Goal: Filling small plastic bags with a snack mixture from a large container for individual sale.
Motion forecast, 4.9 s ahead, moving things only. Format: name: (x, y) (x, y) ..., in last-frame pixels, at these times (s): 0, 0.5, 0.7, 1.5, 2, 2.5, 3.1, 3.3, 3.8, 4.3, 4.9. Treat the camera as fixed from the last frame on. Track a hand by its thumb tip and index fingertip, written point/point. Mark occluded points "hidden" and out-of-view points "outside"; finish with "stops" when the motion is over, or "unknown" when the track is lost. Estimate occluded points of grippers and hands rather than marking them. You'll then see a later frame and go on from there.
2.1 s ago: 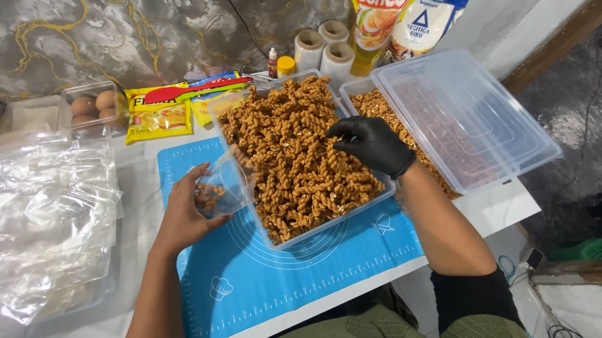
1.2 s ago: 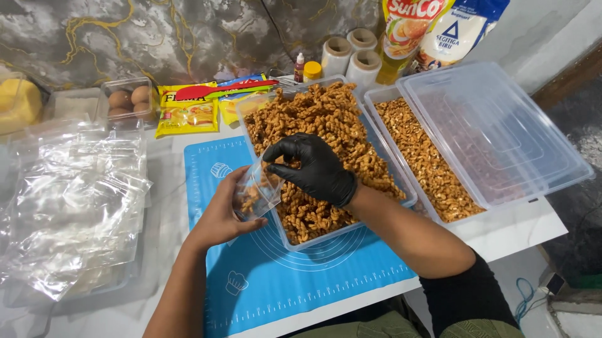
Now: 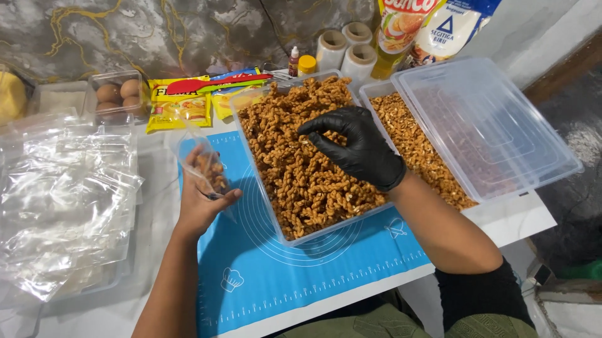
small clear zip bag of snacks: (204, 169) (243, 171) (238, 171) (249, 179) (252, 178) (251, 177) (224, 162) (234, 165) (247, 170) (256, 174) (256, 176)
twisted fried snack piece: hidden hidden hidden (264, 164) (254, 179) hidden hidden hidden hidden hidden hidden
twisted fried snack piece: hidden hidden hidden hidden hidden hidden hidden hidden (334, 142) (266, 163) hidden
left hand: (241, 193)/(199, 147) (258, 207)/(229, 158) (257, 204)/(227, 156) (257, 210)/(236, 155) (252, 205)/(230, 156) (257, 204)/(229, 154) (248, 195)/(209, 149) (251, 196)/(215, 148) (258, 201)/(227, 153) stops
right hand: (307, 131)/(295, 129) (358, 154)/(354, 147) (361, 141)/(352, 137) (267, 149)/(260, 147) (256, 163)/(274, 172) (263, 159)/(257, 157) (349, 184)/(342, 172) (355, 198)/(347, 178) (347, 130)/(335, 114) (270, 155)/(269, 152) (266, 170)/(262, 168)

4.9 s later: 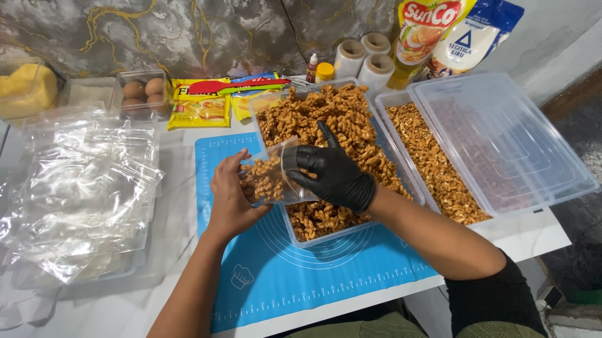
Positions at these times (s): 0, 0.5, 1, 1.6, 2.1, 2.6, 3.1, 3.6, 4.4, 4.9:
small clear zip bag of snacks: (273, 176) (273, 178) (255, 168) (252, 166) (267, 176) (265, 186) (266, 189) (221, 163) (255, 166) (275, 176)
left hand: (269, 200)/(246, 149) (268, 200)/(247, 148) (260, 193)/(229, 144) (265, 199)/(235, 148) (272, 210)/(258, 158) (273, 214)/(262, 161) (272, 216)/(262, 161) (247, 196)/(235, 152) (266, 195)/(239, 148) (273, 202)/(252, 152)
right hand: (285, 170)/(281, 167) (284, 184)/(274, 177) (325, 148)/(308, 135) (356, 186)/(349, 177) (315, 135)/(309, 128) (280, 167)/(282, 166) (280, 194)/(271, 188) (314, 159)/(304, 150) (348, 181)/(349, 171) (311, 160)/(304, 153)

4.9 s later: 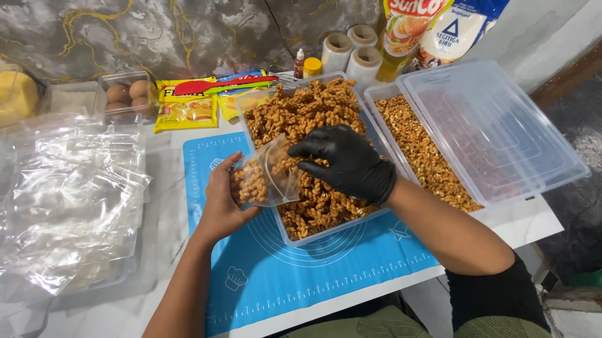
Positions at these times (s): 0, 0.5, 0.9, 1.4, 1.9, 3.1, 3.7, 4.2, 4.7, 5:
small clear zip bag of snacks: (263, 177) (265, 178) (263, 178) (262, 181) (261, 180) (245, 170) (263, 177) (260, 182) (215, 181) (221, 183)
twisted fried snack piece: (284, 163) (266, 169) hidden hidden hidden hidden hidden hidden hidden hidden
twisted fried snack piece: hidden hidden hidden hidden hidden (317, 188) (274, 170) hidden hidden hidden
left hand: (263, 203)/(239, 153) (265, 203)/(245, 157) (261, 201)/(244, 156) (258, 202)/(244, 156) (257, 204)/(243, 156) (253, 198)/(224, 150) (265, 205)/(240, 157) (262, 203)/(243, 155) (229, 216)/(237, 167) (232, 214)/(242, 166)
right hand: (297, 159)/(289, 152) (275, 170)/(277, 164) (269, 180)/(271, 173) (267, 191)/(260, 187) (280, 187)/(266, 186) (327, 186)/(316, 183) (281, 168)/(280, 164) (274, 187)/(272, 192) (278, 163)/(258, 136) (260, 171)/(243, 129)

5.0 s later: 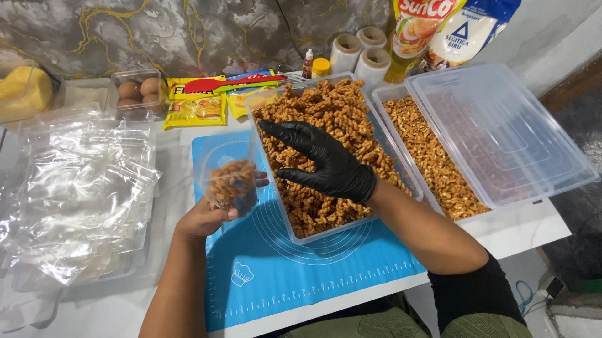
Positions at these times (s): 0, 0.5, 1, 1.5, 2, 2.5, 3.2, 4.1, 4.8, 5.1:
small clear zip bag of snacks: (230, 178) (215, 174) (228, 176) (253, 184) (253, 182) (252, 184) (252, 183) (232, 187) (231, 190) (240, 189)
twisted fried snack piece: hidden (312, 212) (308, 180) (263, 173) hidden hidden hidden hidden hidden hidden
left hand: (241, 210)/(251, 163) (214, 193)/(236, 153) (235, 202)/(247, 158) (261, 215)/(259, 166) (259, 213)/(259, 168) (260, 212)/(260, 169) (259, 213)/(257, 168) (228, 191)/(229, 155) (212, 170)/(216, 161) (225, 176)/(211, 163)
right hand: (270, 167)/(256, 125) (316, 225)/(307, 207) (315, 185)/(309, 173) (270, 166)/(266, 162) (274, 176)/(253, 160) (277, 176)/(252, 157) (278, 181)/(251, 162) (242, 154)/(241, 148) (244, 163)/(243, 160) (251, 158)/(248, 158)

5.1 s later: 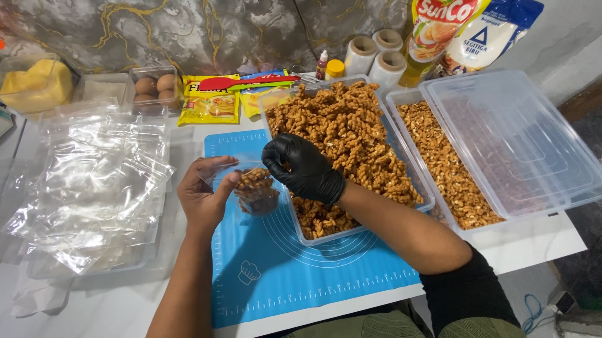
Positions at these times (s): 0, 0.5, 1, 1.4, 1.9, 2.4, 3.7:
small clear zip bag of snacks: (253, 187) (256, 189) (257, 191) (257, 189) (260, 191) (269, 186) (240, 98)
left hand: (239, 174)/(226, 160) (241, 170)/(232, 161) (245, 174)/(225, 151) (235, 168)/(206, 147) (235, 172)/(206, 158) (265, 195)/(240, 151) (230, 72)/(208, 65)
right hand: (265, 157)/(262, 157) (259, 164)/(249, 151) (256, 172)/(239, 148) (264, 164)/(249, 148) (279, 158)/(269, 140) (300, 172)/(297, 129) (391, 163)/(387, 146)

